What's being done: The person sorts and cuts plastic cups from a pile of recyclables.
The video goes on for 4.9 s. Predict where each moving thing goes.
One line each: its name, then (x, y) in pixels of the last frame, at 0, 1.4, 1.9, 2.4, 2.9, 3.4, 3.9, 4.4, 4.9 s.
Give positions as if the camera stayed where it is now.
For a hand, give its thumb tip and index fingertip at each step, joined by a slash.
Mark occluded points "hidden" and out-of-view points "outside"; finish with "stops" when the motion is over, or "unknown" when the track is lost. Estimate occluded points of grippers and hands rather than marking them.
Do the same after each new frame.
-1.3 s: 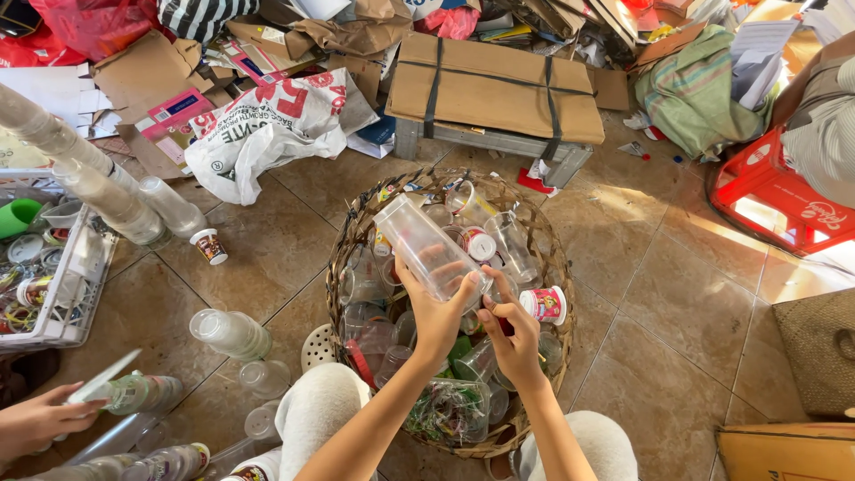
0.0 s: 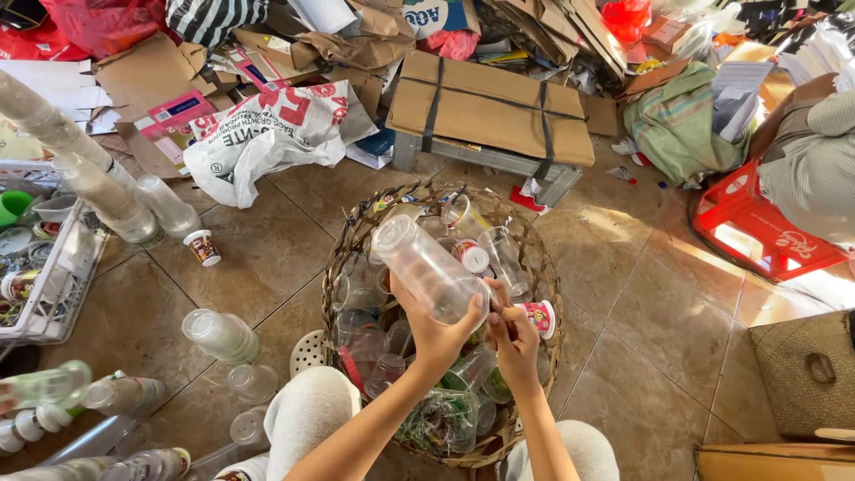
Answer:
clear plastic cup: (429, 273) (429, 269) (435, 277) (424, 267) (429, 277) (372, 249) (376, 252) (394, 280) (431, 306)
red utility knife: (509, 325) (501, 332) (502, 330) (500, 338) (505, 327) (515, 412) (519, 404) (504, 336) (501, 352)
left hand: (477, 298)/(401, 258) (474, 302)/(406, 256) (475, 305)/(408, 261) (470, 299)/(403, 256) (476, 301)/(396, 269) (426, 271)/(338, 241) (421, 275)/(342, 240) (435, 289)/(377, 256) (467, 306)/(398, 293)
right hand: (496, 318)/(495, 324) (487, 324)/(490, 332) (488, 320)/(490, 330) (482, 331)/(488, 333) (494, 317)/(494, 322) (450, 422)/(463, 417) (454, 417)/(484, 409) (484, 330)/(488, 306) (474, 340)/(478, 327)

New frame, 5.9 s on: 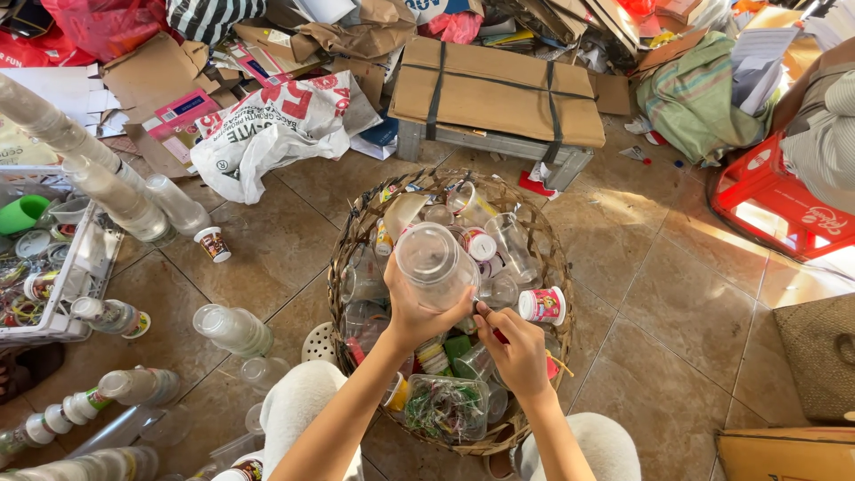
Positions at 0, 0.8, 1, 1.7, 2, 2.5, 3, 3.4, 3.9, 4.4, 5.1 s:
clear plastic cup: (436, 266) (434, 269) (439, 270) (439, 265) (445, 273) (423, 254) (444, 268) (442, 263) (451, 270) (458, 261) (450, 249)
red utility knife: (505, 337) (511, 337) (511, 335) (520, 333) (513, 337) (531, 324) (510, 337) (520, 337) (513, 336) stops
left hand: (470, 291)/(408, 242) (470, 296)/(404, 244) (471, 297)/(411, 241) (471, 300)/(409, 240) (472, 303)/(427, 243) (459, 295)/(398, 234) (470, 304)/(418, 241) (470, 304)/(415, 238) (472, 304)/(425, 240) (468, 298)/(431, 231) (465, 297)/(428, 219)
right hand: (477, 318)/(480, 311) (484, 324)/(494, 326) (481, 323)/(488, 321) (495, 316)/(498, 309) (481, 323)/(493, 327) (511, 307)/(518, 310) (480, 327)/(489, 326) (497, 321)/(504, 324) (483, 330)/(491, 330) (478, 323)/(483, 317) (481, 322)/(485, 317)

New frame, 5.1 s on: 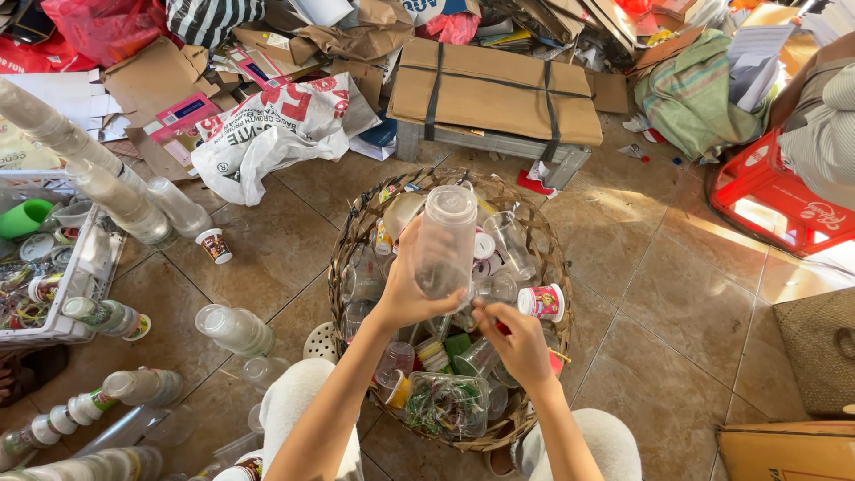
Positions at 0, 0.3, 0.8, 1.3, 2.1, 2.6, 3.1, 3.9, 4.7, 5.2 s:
clear plastic cup: (446, 244) (435, 246) (442, 256) (448, 262) (497, 315) (347, 213) (440, 259) (442, 253) (441, 250) (445, 257)
red utility knife: (505, 329) (527, 318) (503, 327) (512, 324) (554, 339) (561, 332) (489, 339) (494, 332) (504, 330) (568, 310)
left hand: (462, 292)/(424, 215) (454, 292)/(412, 215) (459, 301)/(419, 225) (463, 306)/(426, 230) (460, 335)/(492, 289) (390, 236)/(324, 198) (428, 253)/(453, 253) (429, 256)/(464, 246) (453, 260)/(456, 241) (441, 254)/(457, 252)
right hand: (478, 317)/(483, 312) (505, 303)/(507, 307) (477, 326)/(477, 334) (492, 311)/(489, 321) (533, 298)/(526, 297) (560, 286)/(555, 296) (464, 324)/(471, 322) (468, 320)/(472, 312) (478, 312)/(482, 303) (553, 287)/(556, 292)

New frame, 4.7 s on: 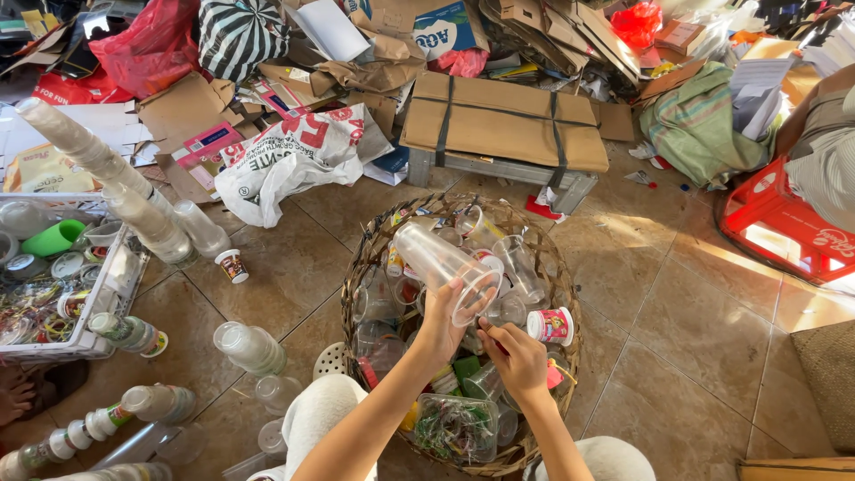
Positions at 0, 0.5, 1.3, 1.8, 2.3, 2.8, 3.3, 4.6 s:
clear plastic cup: (446, 271) (450, 279) (445, 273) (465, 290) (475, 293) (472, 293) (463, 297) (478, 293)
red utility knife: (508, 350) (572, 332) (534, 339) (499, 346) (509, 341) (509, 341) (518, 336) (520, 336)
left hand: (457, 281)/(461, 263) (446, 276)/(463, 274) (461, 284)/(442, 262) (473, 297)/(479, 290) (488, 303)/(489, 293) (486, 304)/(489, 294) (487, 313)/(459, 293) (481, 296)/(500, 298)
right hand: (482, 332)/(485, 323) (556, 309)/(560, 314) (521, 320)/(517, 322) (477, 330)/(485, 328) (492, 323)/(499, 327) (492, 324)/(499, 330) (499, 320)/(498, 320) (500, 319)/(508, 322)

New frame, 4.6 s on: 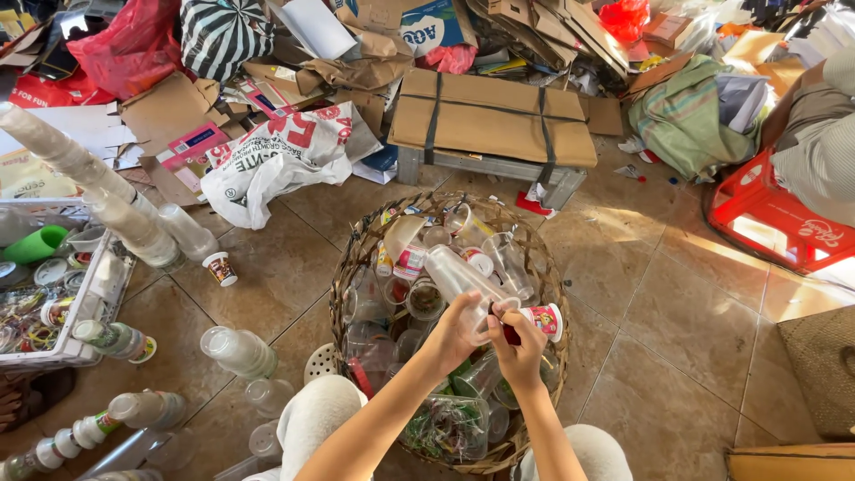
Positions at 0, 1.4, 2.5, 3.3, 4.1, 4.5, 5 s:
clear plastic cup: (469, 291) (450, 295) (403, 258) (363, 257) (382, 264) (391, 264) (415, 271)
red utility knife: (510, 334) (501, 323) (483, 370) (519, 439) (505, 413) (483, 389) (527, 324)
woven basket of plastic cups: (450, 333) (450, 333) (450, 333) (452, 312) (448, 280) stops
left hand: (472, 294)/(491, 296) (466, 301)/(457, 293) (429, 269)/(400, 250) (385, 262)/(364, 246) (384, 257)/(392, 253) (385, 252)/(403, 251) (410, 261)/(420, 255)
right hand: (491, 318)/(498, 320) (484, 306)/(485, 309) (463, 359)/(463, 359) (464, 439)/(462, 401) (448, 399)/(465, 357) (457, 346)/(459, 336) (547, 302)/(545, 307)

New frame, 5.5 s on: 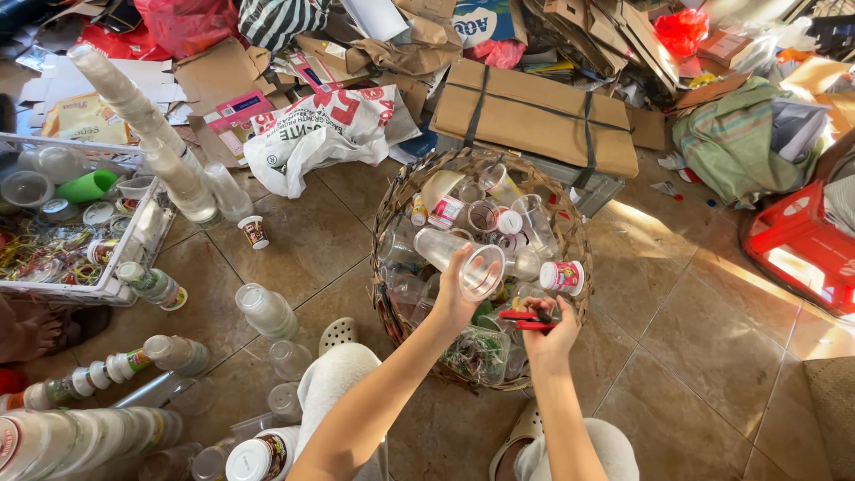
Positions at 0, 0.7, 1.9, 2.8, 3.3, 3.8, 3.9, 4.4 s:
clear plastic cup: (460, 262) (444, 260) (450, 239) (458, 251) (458, 257) (468, 261) (472, 264) (485, 276)
red utility knife: (529, 319) (523, 305) (499, 322) (527, 313) (531, 314) (541, 310) (532, 324) (511, 315)
left hand: (463, 251)/(469, 246) (455, 253)/(457, 250) (435, 233)/(469, 235) (461, 239)/(469, 245) (461, 243)/(464, 251) (478, 251)/(479, 255) (474, 252)/(490, 264) (489, 264)/(492, 271)
right hand: (558, 298)/(555, 305) (520, 289)/(518, 280) (489, 329)/(488, 294) (508, 317)/(500, 291) (514, 318)/(503, 293) (533, 320)/(516, 294) (512, 323)/(508, 297) (491, 318)/(484, 296)

